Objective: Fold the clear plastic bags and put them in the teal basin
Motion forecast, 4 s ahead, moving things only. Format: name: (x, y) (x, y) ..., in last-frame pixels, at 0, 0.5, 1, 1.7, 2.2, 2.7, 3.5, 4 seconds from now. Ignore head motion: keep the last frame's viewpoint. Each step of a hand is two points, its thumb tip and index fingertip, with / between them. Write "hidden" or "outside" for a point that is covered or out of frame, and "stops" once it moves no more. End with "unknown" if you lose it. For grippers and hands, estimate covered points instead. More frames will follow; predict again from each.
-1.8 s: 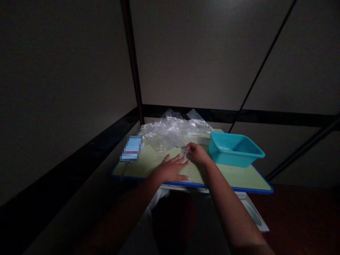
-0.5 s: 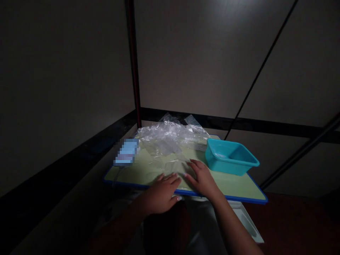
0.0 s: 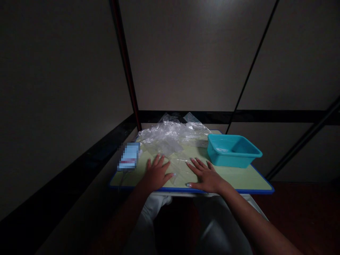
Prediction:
clear plastic bag: (178, 169) (183, 168) (185, 169) (182, 169) stops
left hand: (172, 177)/(171, 165) (178, 167)/(175, 158) (181, 185)/(176, 175) (177, 185)/(169, 177) (179, 176)/(180, 162) (176, 166)/(180, 160) (175, 165)/(178, 157) (175, 162)/(177, 155)

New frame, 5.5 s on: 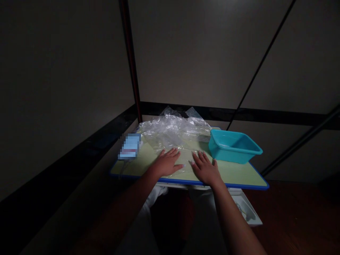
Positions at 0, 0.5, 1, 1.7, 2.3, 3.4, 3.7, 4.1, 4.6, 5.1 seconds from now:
left hand: (183, 166)/(182, 153) (180, 171)/(179, 156) (180, 171)/(179, 156) (179, 144)/(175, 137) (185, 166)/(185, 151) (178, 156)/(179, 153) (179, 158)/(180, 154) (179, 156)/(180, 153) (180, 161)/(181, 156) (180, 165)/(182, 153)
right hand: (192, 162)/(193, 152) (183, 165)/(182, 152) (180, 157)/(178, 147) (185, 163)/(181, 149) (187, 157)/(186, 146) (186, 196)/(179, 186) (180, 194)/(171, 185) (182, 184)/(174, 174) (186, 169)/(179, 161) (196, 180)/(192, 168)

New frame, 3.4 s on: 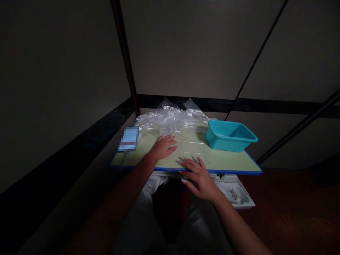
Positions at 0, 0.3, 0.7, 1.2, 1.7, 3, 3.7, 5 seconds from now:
left hand: (176, 147)/(178, 144) (177, 149)/(178, 145) (177, 147)/(178, 144) (179, 151)/(179, 147) (179, 155)/(180, 144) (180, 173)/(186, 161) (176, 181)/(179, 156) (180, 137)/(177, 133)
right hand: (185, 183)/(178, 174) (179, 181)/(170, 173) (181, 171)/(172, 163) (184, 158)/(177, 151) (194, 169)/(191, 157) (196, 172)/(196, 156) (181, 180)/(179, 161) (186, 139)/(189, 139)

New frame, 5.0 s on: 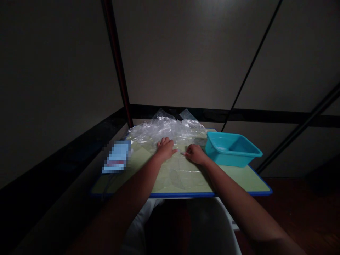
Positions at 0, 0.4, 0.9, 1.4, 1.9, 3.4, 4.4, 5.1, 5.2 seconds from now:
left hand: (177, 150)/(174, 146) (177, 147)/(177, 147) (180, 142)/(179, 150) (179, 138)/(184, 152) (182, 142)/(183, 154) (183, 167)/(183, 156) (182, 165)/(184, 156) (181, 174)/(177, 156) (175, 172)/(171, 155)
right hand: (184, 153)/(188, 153) (185, 149)/(187, 154) (188, 143)/(188, 155) (196, 138)/(187, 145) (194, 139)/(189, 148) (194, 138)/(190, 148) (197, 136)/(191, 146) (182, 157)/(179, 148) (182, 157)/(179, 148)

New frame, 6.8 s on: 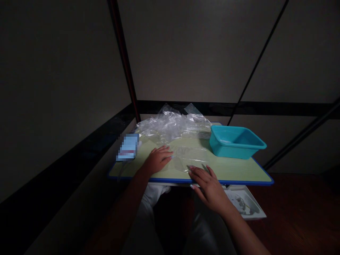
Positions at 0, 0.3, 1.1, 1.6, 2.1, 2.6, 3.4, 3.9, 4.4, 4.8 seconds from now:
clear plastic bag: (184, 157) (184, 158) (186, 158) (186, 158) (186, 158) (190, 160) (186, 159) stops
left hand: (171, 158)/(174, 153) (176, 164)/(181, 164) (178, 171)/(185, 166) (179, 173)/(184, 165) (179, 168)/(184, 165) (181, 165)/(180, 170) (169, 159)/(168, 161) (181, 154)/(175, 157) (181, 156)/(180, 156) (181, 155)/(180, 156)
right hand: (194, 186)/(188, 174) (194, 184)/(187, 174) (190, 184)/(185, 175) (189, 183)/(183, 173) (198, 178)/(196, 165) (211, 164)/(210, 166) (206, 156)/(207, 161) (207, 154)/(206, 157) stops

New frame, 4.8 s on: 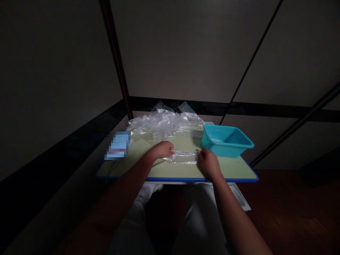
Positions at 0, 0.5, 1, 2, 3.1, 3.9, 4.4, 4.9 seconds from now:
clear plastic bag: (180, 157) (181, 158) (181, 157) (182, 157) (181, 156) (177, 156) (171, 156) (171, 156)
left hand: (174, 154)/(172, 155) (175, 153)/(174, 154) (174, 152)/(173, 153) (174, 152)/(174, 150) (174, 152)/(174, 150) (174, 150)/(173, 149) (160, 169)/(157, 161) (150, 161)/(151, 161)
right hand: (200, 153)/(200, 156) (201, 153)/(200, 156) (200, 153)/(200, 156) (201, 153)/(201, 151) (190, 170)/(196, 160) (183, 158)/(184, 147) unknown

